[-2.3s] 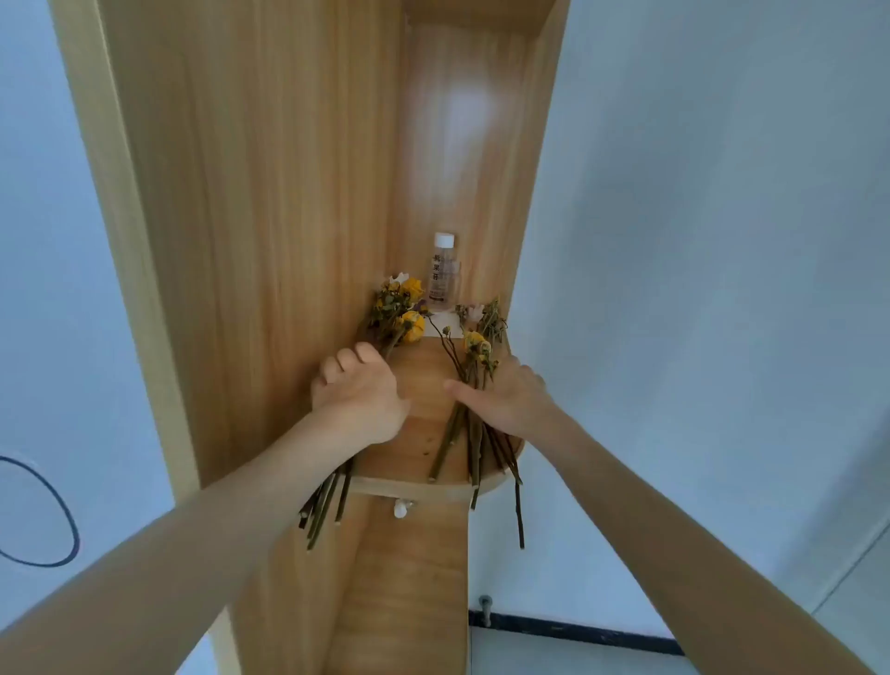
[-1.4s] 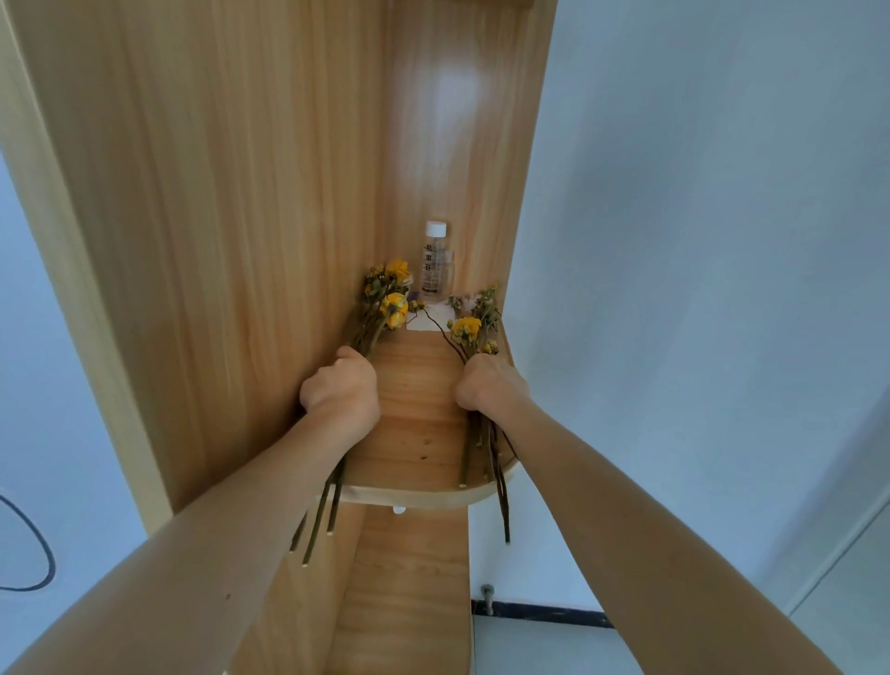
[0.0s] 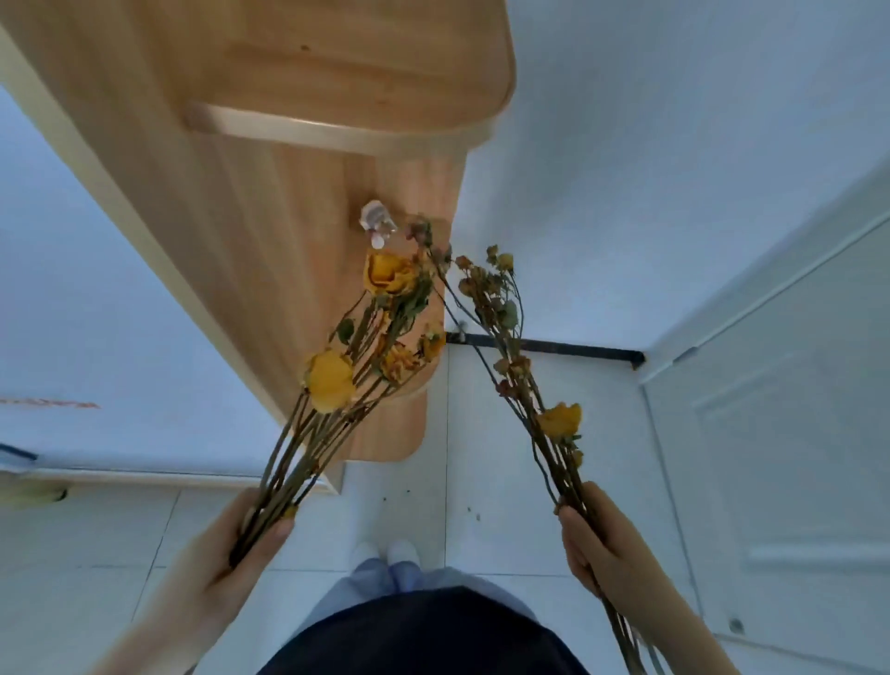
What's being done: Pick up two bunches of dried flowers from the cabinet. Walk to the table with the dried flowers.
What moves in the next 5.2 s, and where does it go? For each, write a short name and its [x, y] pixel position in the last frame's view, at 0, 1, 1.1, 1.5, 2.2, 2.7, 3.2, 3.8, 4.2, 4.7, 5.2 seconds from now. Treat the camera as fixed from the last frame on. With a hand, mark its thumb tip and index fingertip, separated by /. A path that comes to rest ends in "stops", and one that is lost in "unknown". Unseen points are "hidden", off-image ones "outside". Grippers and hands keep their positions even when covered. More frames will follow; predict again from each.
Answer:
bunch of dried yellow flowers: [317, 438] [367, 540] [392, 549] outside outside hidden hidden hidden hidden hidden hidden
bunch of dried yellow flowers: [545, 445] [571, 671] outside outside outside hidden hidden hidden hidden hidden hidden
left hand: [282, 522]/[285, 500] [359, 571]/[342, 587] [379, 581]/[360, 598] outside outside unknown
right hand: [559, 508]/[565, 525] outside outside outside outside unknown

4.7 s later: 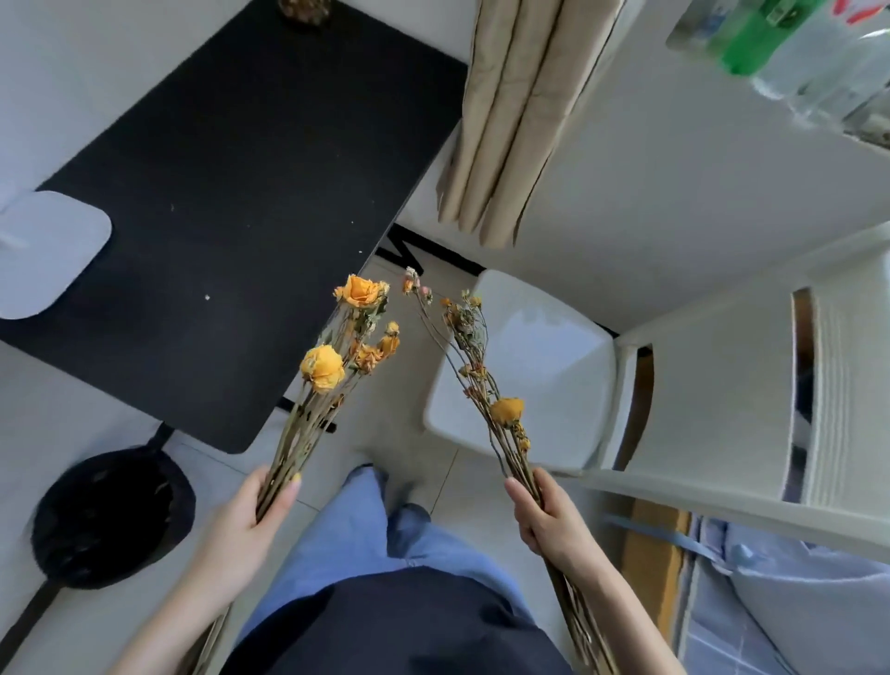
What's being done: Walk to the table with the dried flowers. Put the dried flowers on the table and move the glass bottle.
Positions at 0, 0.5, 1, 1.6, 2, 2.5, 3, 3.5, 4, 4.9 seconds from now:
bunch of dried yellow flowers: [295, 448] [263, 312] [209, 225] [267, 99] [313, 80] [320, 92] [326, 94] [295, 77] [295, 77] hidden
bunch of dried yellow flowers: [515, 457] [464, 315] [392, 180] [365, 53] [344, 61] [346, 83] [353, 82] [334, 83] [334, 83] hidden
clear glass bottle with petals: [305, 8] [305, 8] [305, 8] [305, 8] [305, 8] [305, 8] [305, 8] [305, 8] outside [241, 80]
left hand: [296, 482]/[291, 474] [259, 322]/[264, 329] [204, 221]/[214, 233] [281, 81]/[290, 91] [322, 60]/[329, 63] [334, 66]/[333, 88] [320, 74]/[311, 106] outside outside [301, 77]/[226, 59]
right hand: [505, 484]/[520, 502] [450, 330]/[466, 343] [372, 174]/[394, 197] [359, 34]/[368, 48] [335, 45]/[338, 52] [337, 76]/[340, 82] [336, 59]/[341, 74] outside outside [229, 23]/outside

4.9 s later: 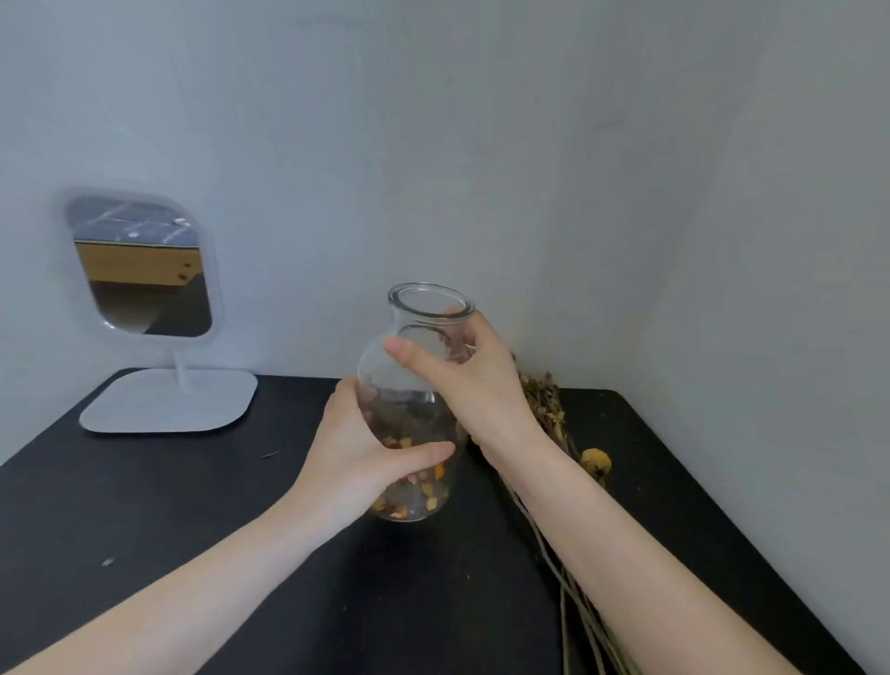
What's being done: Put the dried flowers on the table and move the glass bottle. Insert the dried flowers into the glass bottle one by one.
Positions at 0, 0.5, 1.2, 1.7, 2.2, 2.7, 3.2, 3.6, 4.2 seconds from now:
clear glass bottle with petals: [414, 411] [346, 491] stops
dried yellow rose with short stem: hidden [523, 545] [523, 545] [523, 545] [538, 556] [528, 550] [509, 556] [503, 565] [494, 568]
left hand: [455, 451]/[393, 378] [383, 543]/[327, 453] [373, 548]/[307, 451] [523, 604]/[526, 586] [516, 479]/[506, 505] [505, 480]/[503, 509] [491, 476]/[483, 501] [486, 482]/[479, 506] [478, 485]/[472, 506]
right hand: [388, 340]/[420, 319] [298, 431]/[343, 394] [300, 435]/[348, 396] [562, 427]/[561, 425] [538, 471]/[546, 474] [533, 478]/[547, 490] [503, 473]/[522, 468] [511, 471]/[522, 478] [523, 459]/[524, 467]

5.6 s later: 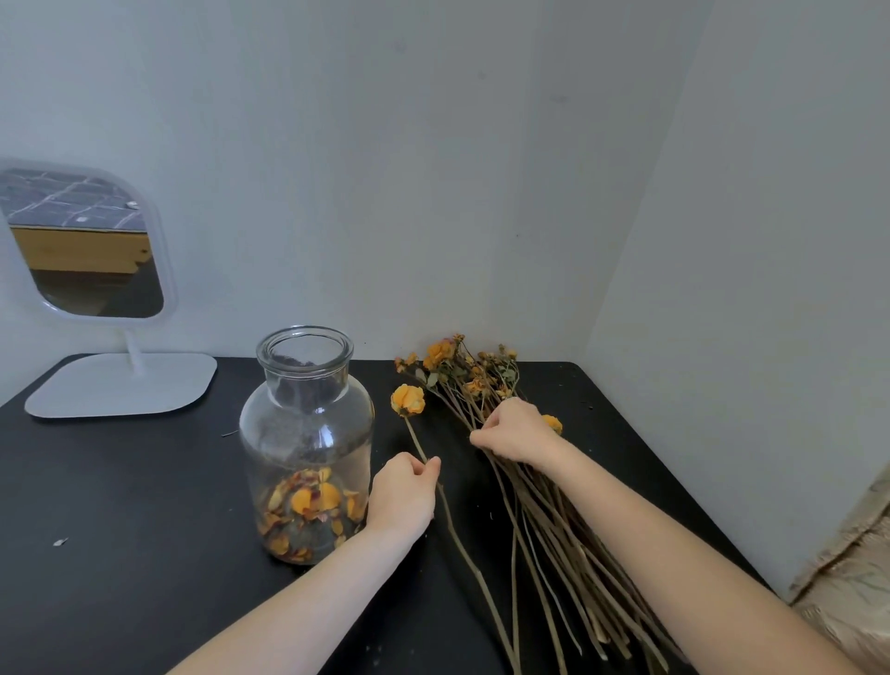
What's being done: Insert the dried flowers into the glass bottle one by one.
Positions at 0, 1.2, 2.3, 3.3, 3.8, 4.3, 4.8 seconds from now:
clear glass bottle with petals: [309, 450] [309, 450] [309, 450] [326, 443] [340, 444] stops
dried yellow rose with short stem: [451, 526] outside [296, 342] [308, 334] stops
branched dried stem with orange buds: [495, 457] [486, 143] [462, 164] [376, 259] [374, 287] [369, 292] [369, 292]
left hand: [432, 451]/[430, 473] outside [297, 343]/[310, 323] [353, 397]/[334, 336] [385, 389]/[336, 342] [378, 489]/[350, 459] [486, 450]/[480, 477]
right hand: [472, 436]/[484, 452] [493, 109]/[483, 112] [471, 139]/[458, 140] [368, 265]/[363, 277] [364, 278]/[367, 292] [403, 286]/[404, 289] [515, 433]/[521, 439]

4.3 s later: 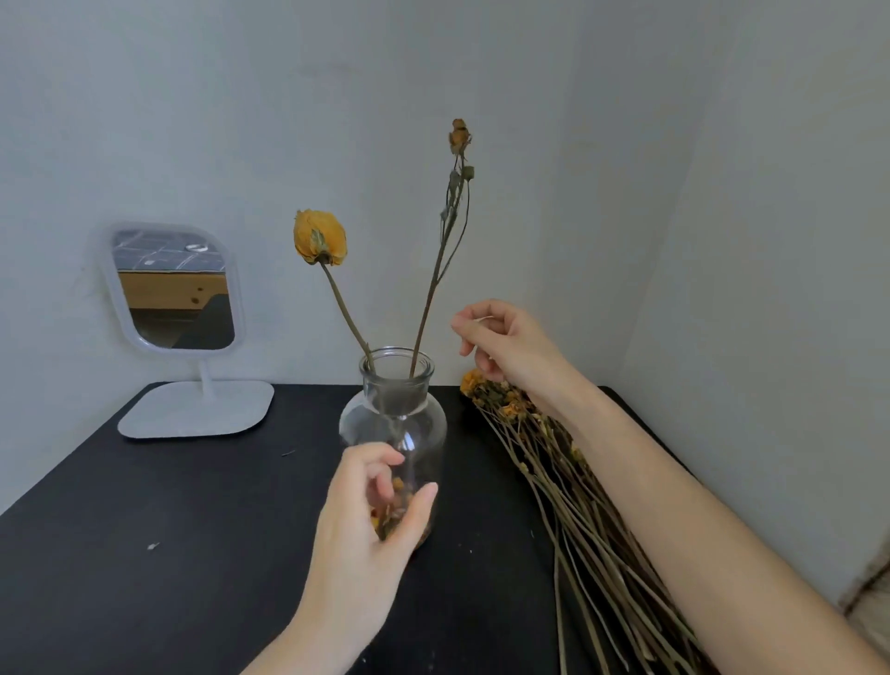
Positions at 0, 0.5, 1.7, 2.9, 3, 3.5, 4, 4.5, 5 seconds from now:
dried yellow rose with long stem: hidden [533, 486] [511, 465] outside outside [389, 292] [407, 325] [403, 309] [403, 309]
thin dried stem with small flower: hidden [579, 478] [599, 411] [528, 320] [529, 320] [520, 327] [542, 292] [602, 212] [561, 205]
left hand: [436, 498]/[413, 469] [526, 470]/[522, 496] [516, 418]/[525, 435] [250, 47]/[292, 72] [250, 41]/[295, 66] [392, 302]/[393, 318] [406, 351]/[396, 358] [417, 419]/[405, 368] [447, 406]/[408, 377]
right hand: [451, 318]/[450, 320] [554, 454]/[560, 460] [584, 379]/[583, 395] [535, 276]/[525, 284] [535, 276]/[525, 284] [523, 290]/[514, 296] [547, 264]/[539, 271] [597, 208]/[589, 214] [532, 228]/[525, 237]

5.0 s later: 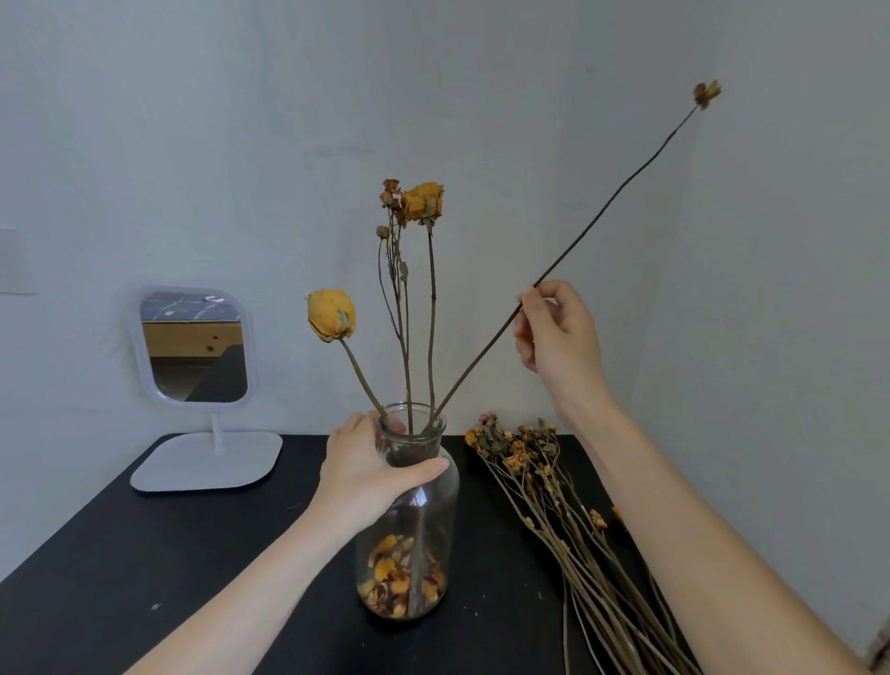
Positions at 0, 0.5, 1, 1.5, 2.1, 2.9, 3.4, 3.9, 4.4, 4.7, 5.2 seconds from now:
thin dried stem with small flower: [549, 271] [448, 377] stops
branched dried stem with pale buds: hidden hidden hidden hidden [550, 535] [551, 518] [529, 526] [536, 545] [528, 545] [532, 496] [500, 372]
thin dried stem with pink buds: hidden hidden hidden hidden [588, 519] [600, 519] [619, 501] [617, 512] [633, 511] [623, 467] [589, 412]
left hand: [448, 460]/[411, 431] [441, 456]/[416, 425] [428, 461]/[409, 428] [361, 483]/[331, 446] [543, 511]/[537, 526] [538, 482]/[540, 506] [521, 473]/[527, 495] [529, 505]/[543, 527] [520, 492]/[531, 512] [522, 448]/[537, 463] [498, 403]/[515, 429]
right hand: [524, 291]/[518, 300] [455, 359]/[452, 364] [450, 339]/[446, 353] [471, 355]/[468, 350] [570, 498]/[571, 497] [571, 487]/[575, 497] [583, 459]/[581, 466] [586, 472]/[583, 481] [594, 461]/[594, 468] [602, 429]/[594, 437] [582, 380]/[571, 380]

